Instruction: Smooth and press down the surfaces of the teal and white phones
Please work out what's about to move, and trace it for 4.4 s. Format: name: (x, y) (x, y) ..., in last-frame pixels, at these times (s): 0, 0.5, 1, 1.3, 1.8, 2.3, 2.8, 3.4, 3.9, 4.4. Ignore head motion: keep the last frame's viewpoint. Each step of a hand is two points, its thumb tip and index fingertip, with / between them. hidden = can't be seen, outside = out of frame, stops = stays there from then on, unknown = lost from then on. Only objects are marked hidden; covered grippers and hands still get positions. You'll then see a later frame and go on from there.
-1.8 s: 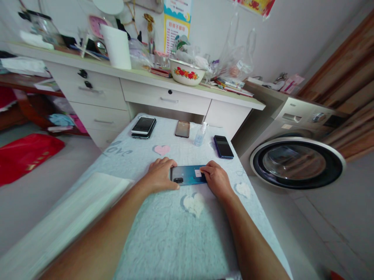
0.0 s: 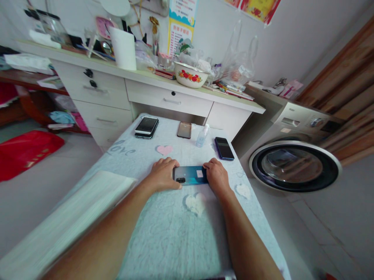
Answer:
right hand: (206, 166)/(202, 168) (212, 166)/(209, 168) (205, 169)/(203, 174) (198, 172)/(198, 178) (193, 174)/(191, 179) (201, 169)/(198, 172) (196, 175)/(192, 179) (202, 173)/(198, 176) (201, 172)/(198, 175) (192, 180)/(188, 186)

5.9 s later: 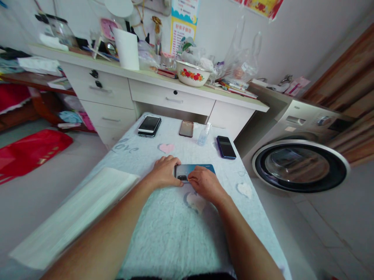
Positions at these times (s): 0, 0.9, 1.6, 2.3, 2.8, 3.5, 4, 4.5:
right hand: (192, 179)/(190, 183) (212, 178)/(209, 181) (200, 175)/(197, 178) (214, 166)/(211, 167) (200, 170)/(197, 172) (195, 165)/(194, 168) (194, 165)/(192, 169) (212, 164)/(209, 166)

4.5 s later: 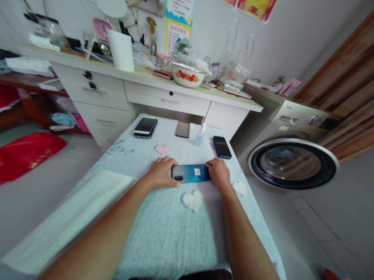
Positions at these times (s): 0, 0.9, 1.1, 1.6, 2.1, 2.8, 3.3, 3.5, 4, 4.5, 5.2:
right hand: (208, 164)/(205, 166) (196, 171)/(193, 174) (196, 175)/(191, 180) (201, 169)/(198, 171) (199, 174)/(195, 178) (203, 167)/(200, 169) (203, 177)/(199, 180) (202, 172)/(198, 173) (209, 164)/(206, 165) stops

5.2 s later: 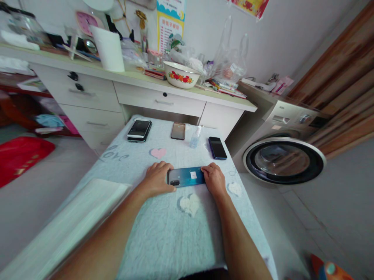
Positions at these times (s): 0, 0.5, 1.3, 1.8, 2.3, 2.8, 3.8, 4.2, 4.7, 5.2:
right hand: (204, 169)/(200, 170) (209, 172)/(205, 172) (210, 182)/(206, 183) (198, 184)/(195, 188) (182, 187)/(181, 190) (193, 183)/(189, 187) (192, 178)/(189, 179) (200, 171)/(197, 171) (194, 168)/(193, 173) (179, 170)/(177, 171)

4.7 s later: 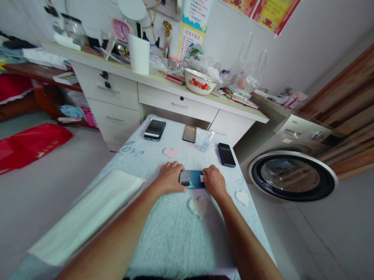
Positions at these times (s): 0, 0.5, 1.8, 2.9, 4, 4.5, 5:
left hand: (184, 191)/(184, 172) (184, 191)/(184, 168) (182, 192)/(180, 165) (180, 192)/(180, 165) (180, 192)/(181, 165) (180, 192)/(182, 169) (180, 192)/(182, 171)
right hand: (205, 172)/(203, 176) (191, 171)/(188, 173) (183, 172)/(179, 173) (183, 176)/(176, 177) (183, 171)/(179, 171) (192, 170)/(188, 170) (196, 171)/(193, 172)

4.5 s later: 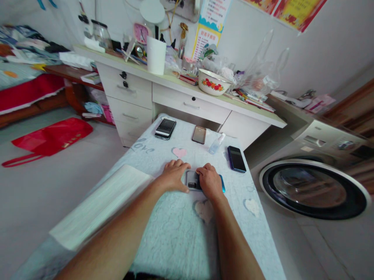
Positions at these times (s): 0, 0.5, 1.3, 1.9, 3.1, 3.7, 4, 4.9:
right hand: (200, 172)/(196, 172) (204, 173)/(201, 174) (194, 179)/(191, 181) (200, 173)/(197, 175) (197, 173)/(195, 173) (189, 173)/(185, 173) (196, 172)/(193, 174) (204, 175)/(201, 176)

